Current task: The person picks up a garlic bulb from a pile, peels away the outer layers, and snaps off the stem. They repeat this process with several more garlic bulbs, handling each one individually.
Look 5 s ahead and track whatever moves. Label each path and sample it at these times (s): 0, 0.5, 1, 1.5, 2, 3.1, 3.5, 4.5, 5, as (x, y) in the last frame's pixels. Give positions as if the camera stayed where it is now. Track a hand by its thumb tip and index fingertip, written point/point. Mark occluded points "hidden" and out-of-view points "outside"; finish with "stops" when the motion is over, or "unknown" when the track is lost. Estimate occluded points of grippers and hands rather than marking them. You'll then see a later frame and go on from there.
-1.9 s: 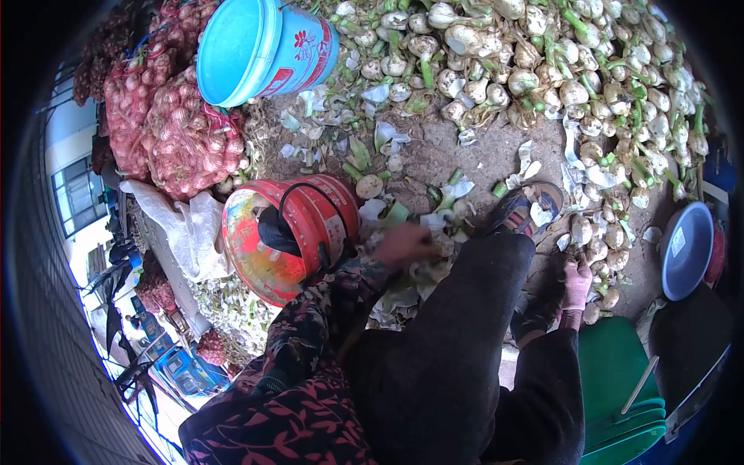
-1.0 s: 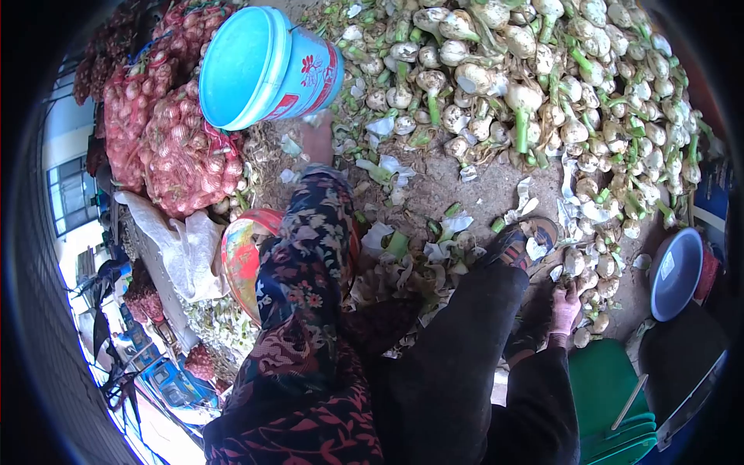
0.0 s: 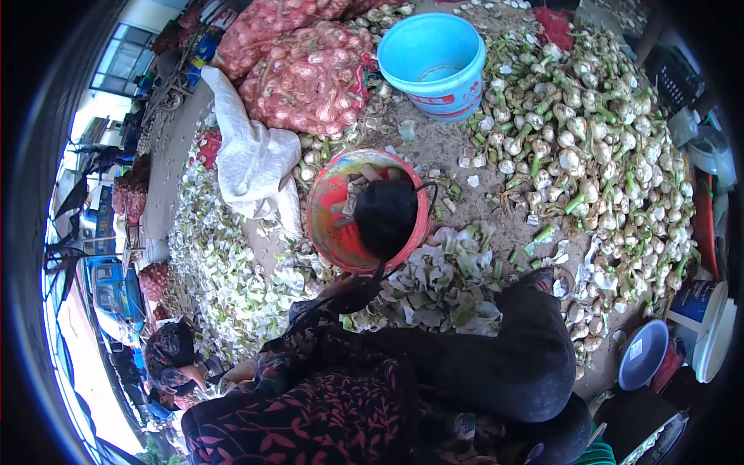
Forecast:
red plastic bucket: (367, 212) (367, 207) (410, 148) (425, 148) stops
heap of garlic peels: (442, 279) (442, 279) (442, 279) (441, 266) (380, 254) (438, 246) (438, 246) hidden hidden
left hand: (365, 270)/(373, 270) (364, 266)/(363, 258) (392, 190)/(397, 192) (476, 334)/(493, 319) (368, 288)/(364, 287) (475, 350)/(481, 350) (420, 293)/(426, 291) (581, 332)/(607, 324) (589, 340)/(591, 322)
right hand: (522, 311)/(525, 300) (440, 252)/(440, 239) (476, 287)/(477, 276) (520, 349)/(522, 342) (518, 359)/(519, 353) (526, 373)/(527, 368) (561, 360)/(565, 357) (587, 347)/(594, 342) (596, 341)/(592, 335)

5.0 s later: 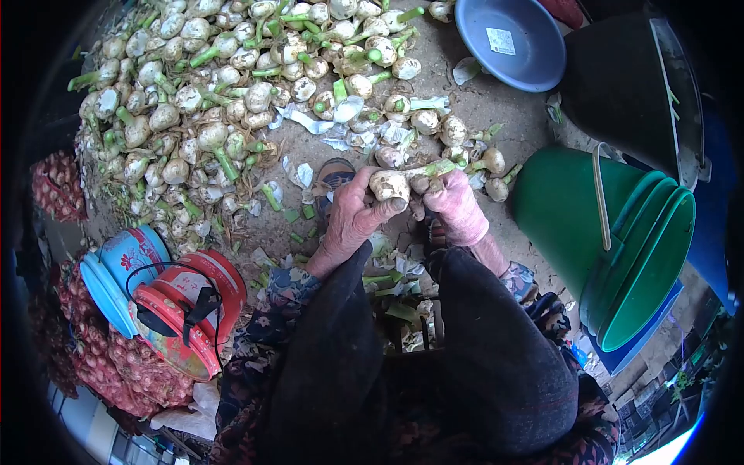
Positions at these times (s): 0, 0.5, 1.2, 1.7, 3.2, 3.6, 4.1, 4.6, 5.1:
garlic bulb: (391, 186) (391, 189) (384, 205) (453, 161) hidden hidden hidden hidden hidden
garlic bulb: (391, 156) (391, 156) (391, 156) (391, 156) (409, 196) (406, 190) (394, 208) (399, 210) (407, 214)
left hand: (406, 205)/(388, 174) (407, 211)/(385, 166) (364, 182)/(387, 182) (381, 244)/(382, 239) (411, 215)/(410, 177) (418, 209)/(408, 176) (383, 183)/(407, 197) (388, 188)/(402, 186) (395, 191)/(405, 181)
right hand: (417, 185)/(409, 180) (417, 193)/(411, 182) (423, 207)/(411, 193) (493, 160)/(472, 159) (426, 185)/(426, 190) (430, 188)/(427, 184) (416, 197)/(413, 179) (430, 203)/(418, 197) (434, 202)/(427, 200)

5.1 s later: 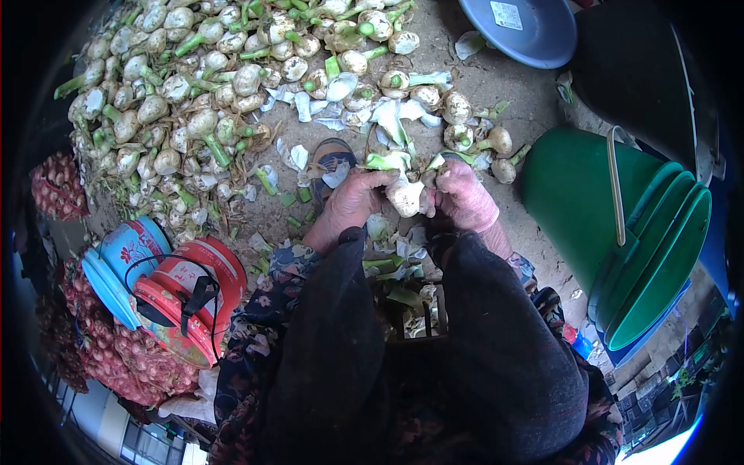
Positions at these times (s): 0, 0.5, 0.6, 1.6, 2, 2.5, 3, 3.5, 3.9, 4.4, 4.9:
garlic bulb: (406, 196) (470, 144) (462, 143) (667, 308) hidden hidden hidden hidden hidden hidden hidden
garlic bulb: (500, 139) (500, 139) (500, 139) (511, 148) (503, 157) (428, 183) (420, 189) (411, 195) (416, 217) (446, 172) (425, 154)
left hand: (391, 173)/(403, 161) (394, 233)/(404, 209) (405, 214)/(391, 185) (446, 281)/(450, 259) (461, 279)/(461, 238) (432, 204)/(421, 159) (408, 179)/(418, 170) (410, 192)/(412, 161) (414, 193)/(424, 192) (417, 214)/(415, 205) (425, 177)/(401, 173)
right hand: (434, 184)/(427, 182) (505, 142)/(490, 143) (501, 143)/(485, 143) (509, 167)/(524, 147) (507, 165)/(508, 147) (446, 170)/(445, 161) (446, 178)/(434, 166) (441, 169)/(437, 157) (428, 205)/(426, 193) (463, 150)/(461, 152) (461, 160)/(450, 151)

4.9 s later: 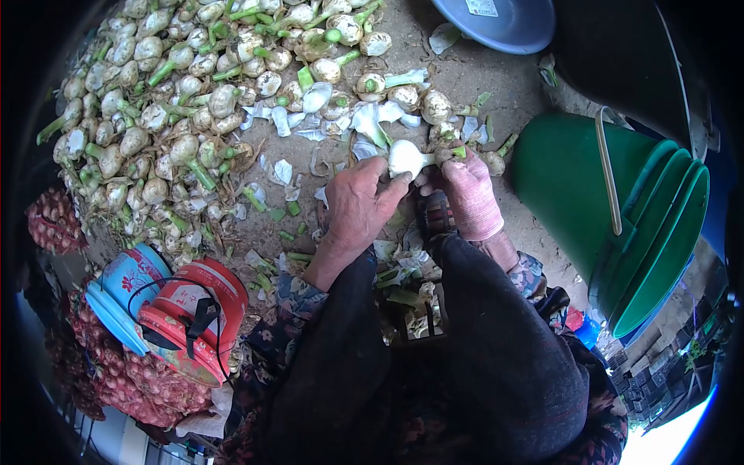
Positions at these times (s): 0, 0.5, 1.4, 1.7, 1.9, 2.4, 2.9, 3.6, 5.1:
garlic bulb: (405, 159) (391, 158) (448, 173) (685, 298) hidden hidden hidden hidden hidden
garlic bulb: (494, 164) (494, 164) (494, 164) (494, 164) (494, 164) (470, 150) (461, 156) (398, 177) (439, 143)
left hand: (407, 183)/(383, 181) (384, 182)/(372, 179) (289, 186)/(284, 190) (320, 184)/(315, 178) (340, 186)/(335, 176) (411, 190)/(405, 174) (418, 194)/(406, 168) (397, 184)/(390, 164) (350, 208)/(350, 200)
right hand: (443, 161)/(431, 153) (420, 168)/(419, 157) (512, 157)/(478, 150) (514, 158)/(517, 150) (506, 159)/(501, 167) (485, 153)/(485, 154) (472, 143)/(468, 144) (425, 173)/(414, 166) (483, 143)/(463, 139)

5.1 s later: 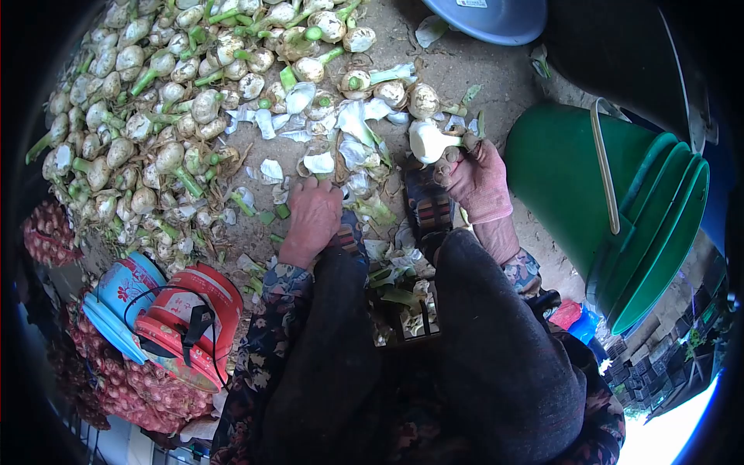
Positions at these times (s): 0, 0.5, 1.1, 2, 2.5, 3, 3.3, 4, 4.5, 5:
garlic bulb: (427, 141) (424, 130) (460, 136) hidden hidden hidden hidden hidden hidden hidden
garlic bulb: (423, 100) (423, 100) (423, 100) (393, 151) (378, 164) (376, 193) (392, 211) (566, 168) hidden hidden
garlic bulb: (430, 131) (430, 131) (430, 131) (430, 131) (430, 131) (430, 131) (430, 131) (430, 131) (411, 136) (375, 174)
left hand: (338, 210)/(338, 202) (426, 168)/(424, 161) (336, 167)/(336, 163) (406, 182)/(394, 115) (391, 169)/(377, 137) (355, 175)/(385, 170) (374, 175)/(384, 164) (281, 215)/(269, 208) (377, 181)/(359, 144) (372, 171)/(376, 148)
right hand: (473, 139)/(452, 135) (486, 131)/(469, 131) (538, 139)/(495, 118) (445, 148)/(435, 129) (438, 155)/(428, 132) (441, 168)/(428, 163) (424, 184)/(419, 190) (602, 166)/(579, 154) (420, 138)/(428, 122) (406, 176)/(395, 148)

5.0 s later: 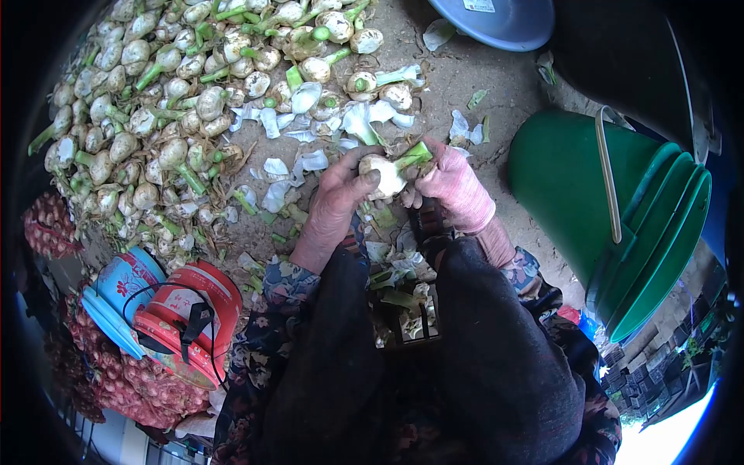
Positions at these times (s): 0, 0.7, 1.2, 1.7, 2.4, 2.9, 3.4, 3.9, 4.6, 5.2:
garlic bulb: (380, 177) (373, 191) (400, 206) (450, 154) (600, 239) hidden hidden hidden hidden hidden
garlic bulb: (395, 96) (395, 96) (395, 96) (395, 96) (395, 96) (407, 130) (397, 157) (379, 196) (419, 151) (388, 158)
left hand: (377, 174)/(382, 151) (358, 174)/(378, 168) (373, 177)/(382, 165) (274, 182)/(270, 177) (405, 148)/(392, 120) (404, 150)/(394, 115) (399, 172)/(391, 134) (352, 174)/(386, 165) (381, 209)/(388, 200) (383, 167)/(384, 151)
right hand: (411, 180)/(401, 152) (416, 191)/(409, 173) (415, 187)/(412, 172) (480, 145)/(454, 137) (567, 139)/(545, 129) (442, 126)/(431, 122) (423, 152)/(413, 136) (403, 165)/(397, 140) (455, 147)/(440, 146) (417, 168)/(414, 153)

